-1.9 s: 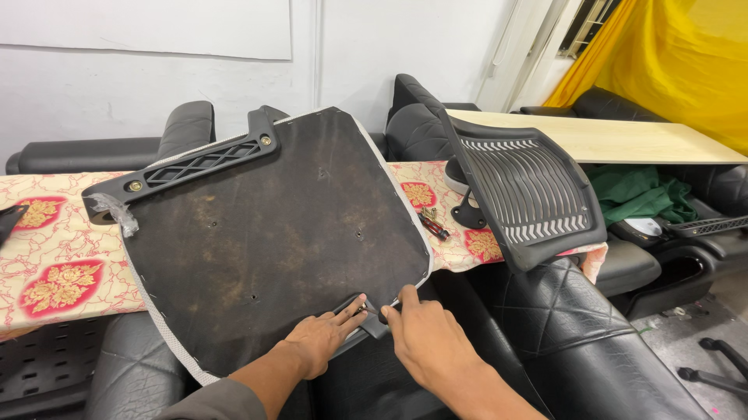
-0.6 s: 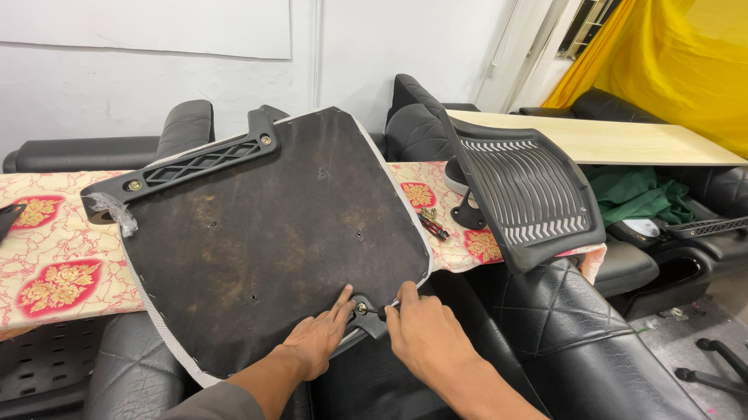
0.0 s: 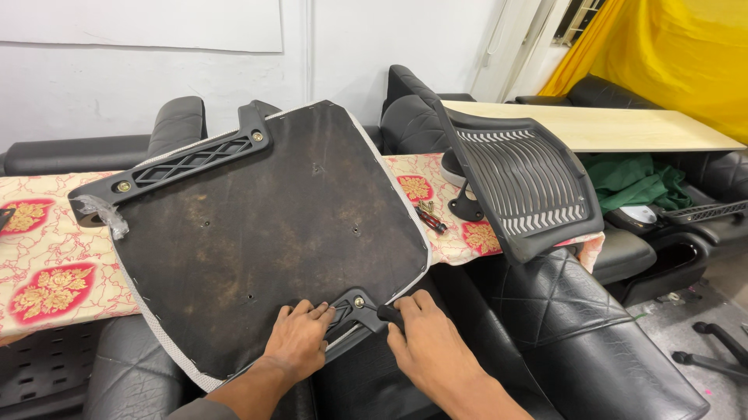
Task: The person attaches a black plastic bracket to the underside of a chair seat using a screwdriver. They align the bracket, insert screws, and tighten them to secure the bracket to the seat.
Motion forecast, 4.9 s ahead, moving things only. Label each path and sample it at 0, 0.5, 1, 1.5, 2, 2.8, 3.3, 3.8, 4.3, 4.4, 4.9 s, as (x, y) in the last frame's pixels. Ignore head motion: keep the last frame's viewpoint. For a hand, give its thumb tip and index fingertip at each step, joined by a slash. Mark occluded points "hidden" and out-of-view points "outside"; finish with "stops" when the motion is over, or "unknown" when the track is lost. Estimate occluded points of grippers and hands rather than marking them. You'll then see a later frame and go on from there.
black plastic armrest bracket: (337, 321) (337, 320) (336, 322) (337, 320) (335, 323) (333, 322) (335, 323) (336, 322) (317, 328) (311, 333) (293, 340)
left hand: (322, 346)/(331, 308) (324, 347)/(331, 308) (323, 351)/(330, 310) (323, 348)/(330, 309) (322, 348)/(332, 309) (323, 348)/(331, 310) (322, 349)/(331, 311) (322, 348)/(332, 309) (294, 369)/(296, 320) (268, 387)/(269, 334) (236, 409)/(210, 378)
right hand: (391, 327)/(399, 308) (387, 310)/(400, 293) (386, 304)/(406, 302) (385, 307)/(399, 287) (387, 304)/(406, 299) (378, 309)/(391, 287) (380, 309)/(403, 310) (384, 304)/(405, 309) (382, 312)/(405, 307) stops

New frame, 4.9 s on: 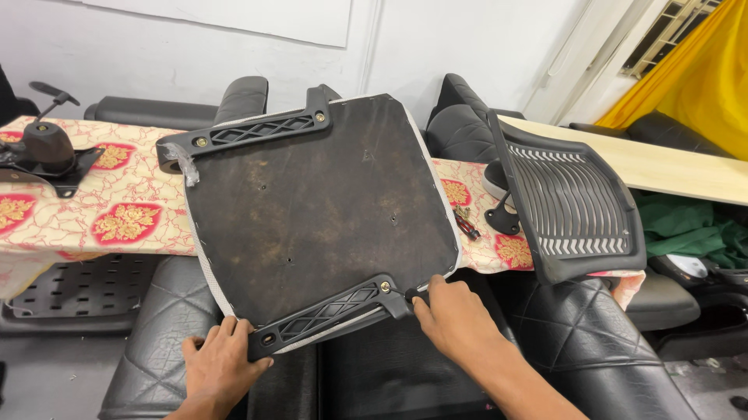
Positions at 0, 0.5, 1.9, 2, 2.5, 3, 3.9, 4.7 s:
black plastic armrest bracket: (325, 315) (328, 320) (327, 320) (326, 320) (332, 318) (384, 300) (392, 304) (390, 304)
left hand: (269, 364)/(250, 332) (274, 368)/(255, 336) (267, 365)/(254, 335) (267, 367)/(253, 335) (297, 358)/(269, 334) (394, 310)/(390, 292) (389, 299)/(389, 297) (388, 300)/(387, 295)
right hand: (416, 300)/(438, 299) (415, 300)/(438, 302) (423, 304)/(437, 319) (421, 312)/(436, 307) (420, 302)/(435, 303) (415, 298)/(431, 300) (423, 295)/(423, 313) (410, 319)/(421, 319)

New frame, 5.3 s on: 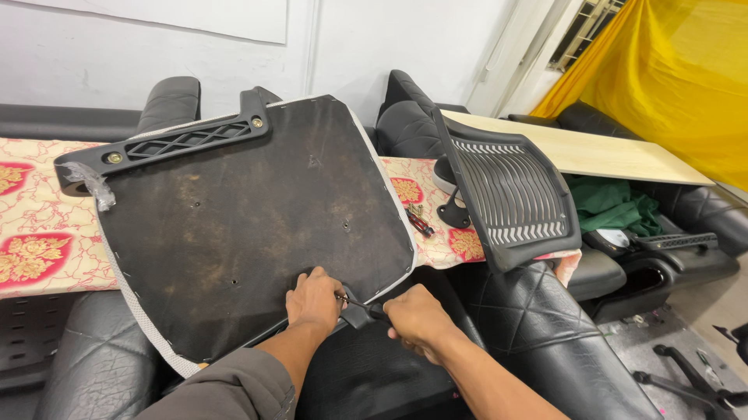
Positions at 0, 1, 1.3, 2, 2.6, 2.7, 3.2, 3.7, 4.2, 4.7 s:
black-handled screwdriver: (374, 310) (352, 305) (355, 309) (371, 311) (358, 306) (356, 304) (358, 306) (389, 310) (446, 278) (413, 257)
black plastic armrest bracket: (348, 310) (342, 310) (342, 308) (345, 311) (344, 311) (344, 310) (343, 311) (323, 313) (310, 332) (310, 332)
left hand: (342, 305)/(342, 301) (345, 307)/(340, 298) (345, 307)/(335, 287) (344, 309)/(334, 292) (343, 309)/(334, 290) (343, 308)/(334, 291) (343, 308)/(331, 288) (322, 311)/(302, 302) (272, 293)/(249, 285) (318, 265)/(313, 260)
right hand: (388, 307)/(390, 325) (362, 336)/(370, 334) (362, 334)/(374, 335) (379, 321)/(387, 324) (374, 319)/(376, 316) (373, 315)/(374, 313) (364, 307)/(379, 301) (395, 315)/(408, 318) (447, 288)/(444, 295) (414, 267)/(410, 276)

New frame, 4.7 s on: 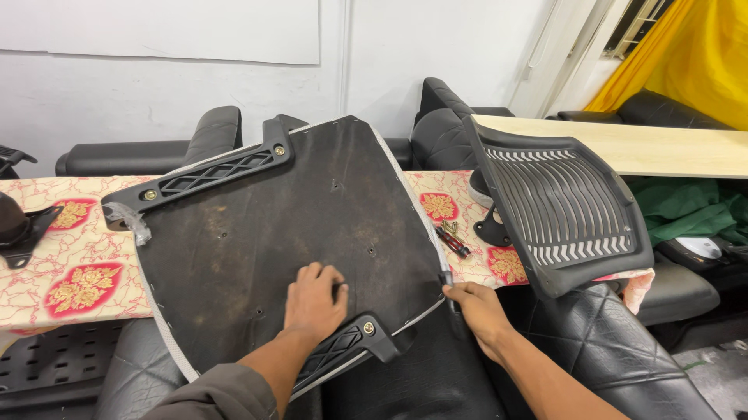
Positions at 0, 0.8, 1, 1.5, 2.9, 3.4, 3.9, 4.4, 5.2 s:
black-handled screwdriver: (445, 278) (409, 240) (396, 237) (393, 236) (395, 238) (397, 247) (368, 278) (309, 328) (270, 397)
brass screw with washer: hidden hidden hidden hidden (437, 230) (447, 243) (427, 276) (385, 327) (302, 418)
left hand: (344, 288)/(340, 282) (414, 263)/(403, 256) (400, 257)/(392, 253) (398, 256)/(390, 254) (400, 260)/(388, 257) (397, 269)/(390, 263) (361, 298)/(360, 301) (335, 343)/(327, 349) outside/(292, 415)
right hand: (446, 289)/(443, 299) (422, 248)/(417, 250) (447, 243)/(446, 237) (441, 240)/(439, 234) (437, 233)/(437, 227) (446, 243)/(446, 238) (426, 278)/(426, 277) (383, 330)/(381, 327) (308, 418)/(306, 415)

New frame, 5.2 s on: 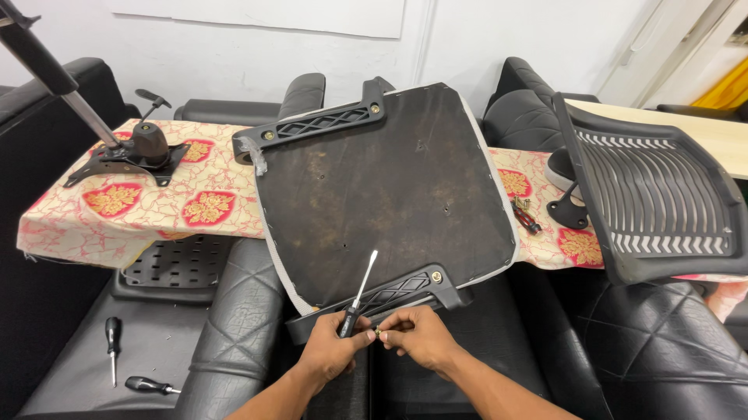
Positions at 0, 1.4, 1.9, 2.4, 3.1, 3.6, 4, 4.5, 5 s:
black-handled screwdriver: (353, 313) (385, 301) (403, 339) (401, 341) (400, 342) (397, 343) (397, 344) (379, 343) (364, 335)
brass screw with washer: (378, 334) (336, 349) (329, 325) stops
left hand: (374, 335)/(369, 331) (340, 347)/(338, 349) (328, 330)/(329, 327) (322, 332)/(324, 332) (327, 328)/(323, 326) (329, 327)/(327, 323) (327, 327)/(326, 330) (329, 328)/(324, 328) (326, 327)/(324, 324)
right hand: (382, 335)/(379, 333) (389, 292)/(377, 302) (399, 329)/(391, 338) (396, 331)/(388, 341) (395, 334)/(388, 342) (393, 335)/(387, 343) (392, 338)/(386, 345) (384, 360)/(384, 344) (378, 357)/(375, 334)

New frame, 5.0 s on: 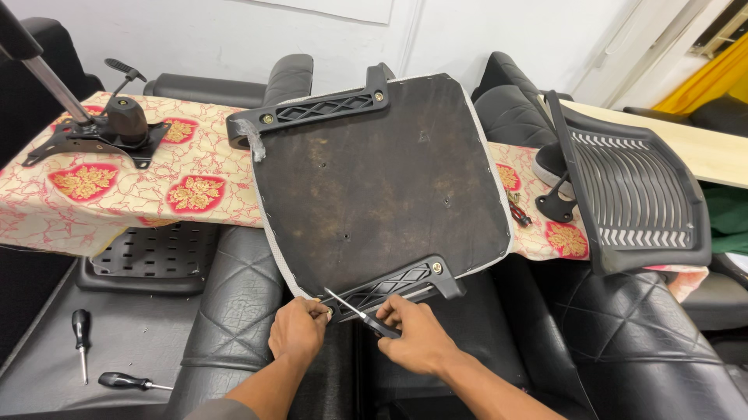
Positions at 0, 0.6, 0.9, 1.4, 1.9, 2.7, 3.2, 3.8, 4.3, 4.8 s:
black-handled screwdriver: (372, 322) (369, 326) (358, 321) hidden hidden (322, 320) (321, 321) (323, 320) stops
brass screw with washer: (328, 312) (331, 312) (329, 309) hidden hidden (330, 310) (334, 311) (315, 314) stops
left hand: (327, 315)/(324, 312) (330, 316)/(329, 309) (334, 326)/(327, 306) (347, 349)/(327, 306) (348, 350)/(335, 323) (320, 376)/(322, 306) (315, 375)/(325, 307) (313, 319)/(294, 274) (329, 318)/(300, 306) (330, 313)/(297, 307)
right hand: (386, 343)/(381, 321) (381, 339)/(380, 329) (360, 329)/(369, 324) (347, 339)/(345, 319) (344, 370)/(339, 337) (323, 333)/(344, 321) (322, 334)/(340, 315) (324, 338)/(342, 317) (321, 328)/(343, 325) (324, 317)/(347, 316)

